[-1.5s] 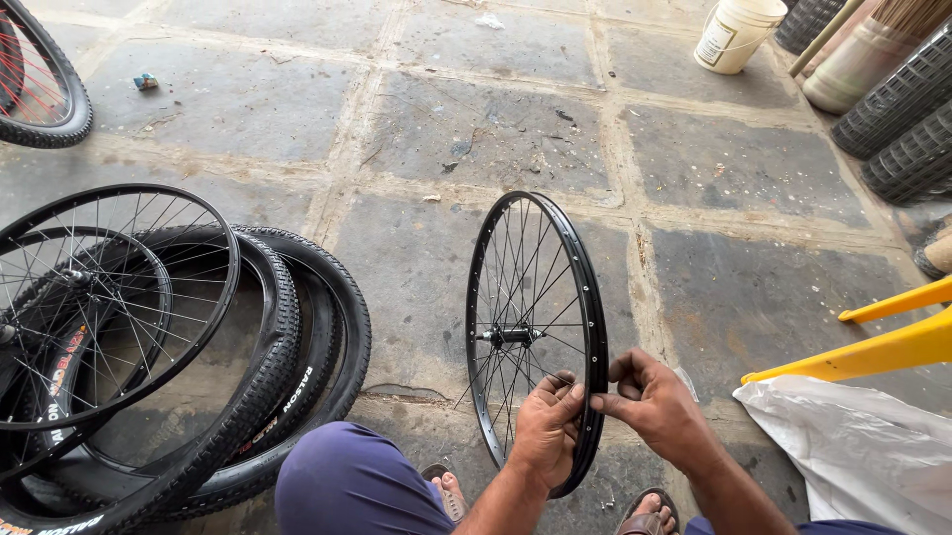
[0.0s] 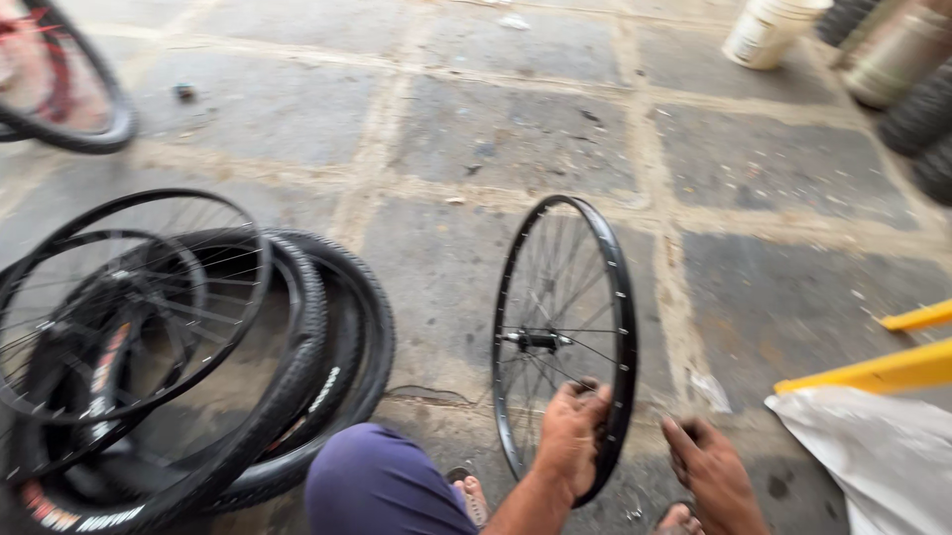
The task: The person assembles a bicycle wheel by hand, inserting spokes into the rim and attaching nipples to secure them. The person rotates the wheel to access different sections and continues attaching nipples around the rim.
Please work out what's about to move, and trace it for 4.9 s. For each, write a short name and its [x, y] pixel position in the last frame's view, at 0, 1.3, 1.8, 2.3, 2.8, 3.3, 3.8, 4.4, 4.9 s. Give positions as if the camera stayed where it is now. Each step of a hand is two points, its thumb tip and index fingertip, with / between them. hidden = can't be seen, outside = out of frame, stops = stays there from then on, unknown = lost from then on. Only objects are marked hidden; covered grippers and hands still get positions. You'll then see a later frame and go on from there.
black spoked bicycle wheel: [559, 345] [531, 286] [534, 284] [536, 281] [539, 279] [574, 360] stops
left hand: [609, 380]/[598, 368] [602, 334]/[592, 320] [614, 303]/[609, 289] [612, 312]/[610, 297] [592, 348]/[599, 334] [613, 417]/[616, 409] [617, 417]/[616, 407] [620, 412]/[619, 402] [620, 411]/[615, 395]
right hand: [666, 426]/[666, 437] [582, 297]/[594, 312] unknown

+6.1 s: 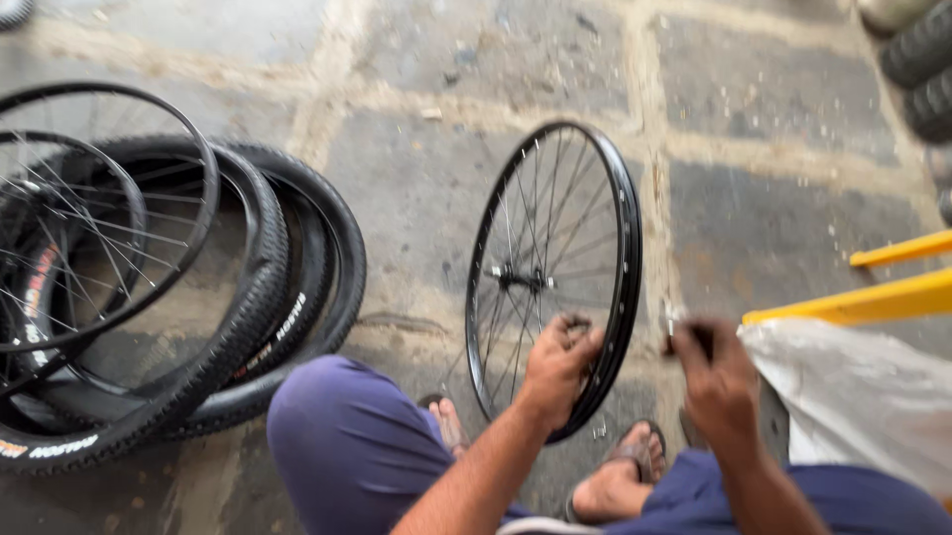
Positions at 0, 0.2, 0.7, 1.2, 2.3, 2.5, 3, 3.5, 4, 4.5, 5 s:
black spoked bicycle wheel: [547, 281] [552, 278] [546, 266] [544, 266] [541, 256] [546, 258] [547, 260] [547, 259] [543, 257] [544, 262] [543, 246]
left hand: [597, 335]/[590, 316] [594, 342]/[589, 326] [498, 296]/[486, 294] [529, 279]/[530, 285] [593, 326]/[590, 318] [593, 326]/[588, 318] [592, 324]/[589, 316] [594, 324]/[591, 318] [583, 325]/[578, 310] [571, 342]/[562, 325] [564, 346]/[553, 328]
right hand: [678, 335]/[676, 328] [636, 279]/[641, 269] [589, 216]/[596, 213] [585, 218]/[591, 214] [643, 326]/[643, 312] [626, 357]/[627, 344] [614, 349]/[617, 336] [612, 348]/[616, 336] [647, 330]/[657, 313] [597, 406]/[605, 391] [589, 451]/[588, 444]

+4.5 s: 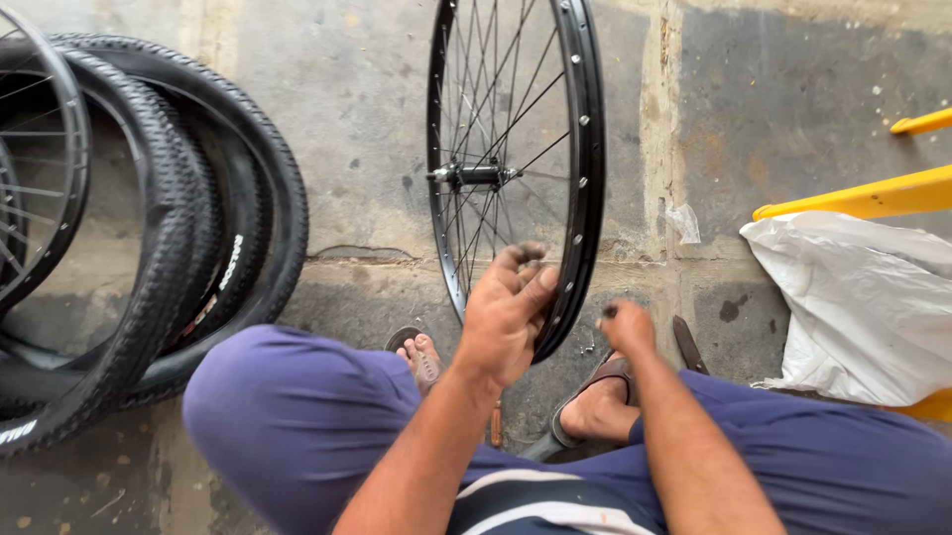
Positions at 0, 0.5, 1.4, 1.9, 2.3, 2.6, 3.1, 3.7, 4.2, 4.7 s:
black spoked bicycle wheel: [512, 171] [510, 149] [465, 143] [440, 157] [443, 146] [461, 140] [491, 165] [490, 187] [506, 168] [509, 163]
bunch of small silver spoke nipples: [586, 349] hidden hidden hidden hidden [702, 220] hidden hidden hidden hidden
left hand: [547, 272]/[539, 248] [537, 279]/[527, 253] [501, 279]/[494, 246] [474, 264]/[481, 241] [483, 242]/[485, 217] [494, 229]/[495, 199] [538, 233]/[533, 216] [556, 247]/[551, 228] [530, 232]/[509, 230] [572, 248]/[570, 241]
right hand: [586, 314]/[595, 298] [580, 355]/[579, 348] [571, 349]/[571, 338] [560, 321]/[568, 321] [564, 309]/[568, 302] [683, 235]/[683, 229] [685, 194]/[672, 227] [533, 162]/[565, 169] [555, 112]/[587, 131] [642, 95]/[630, 109]

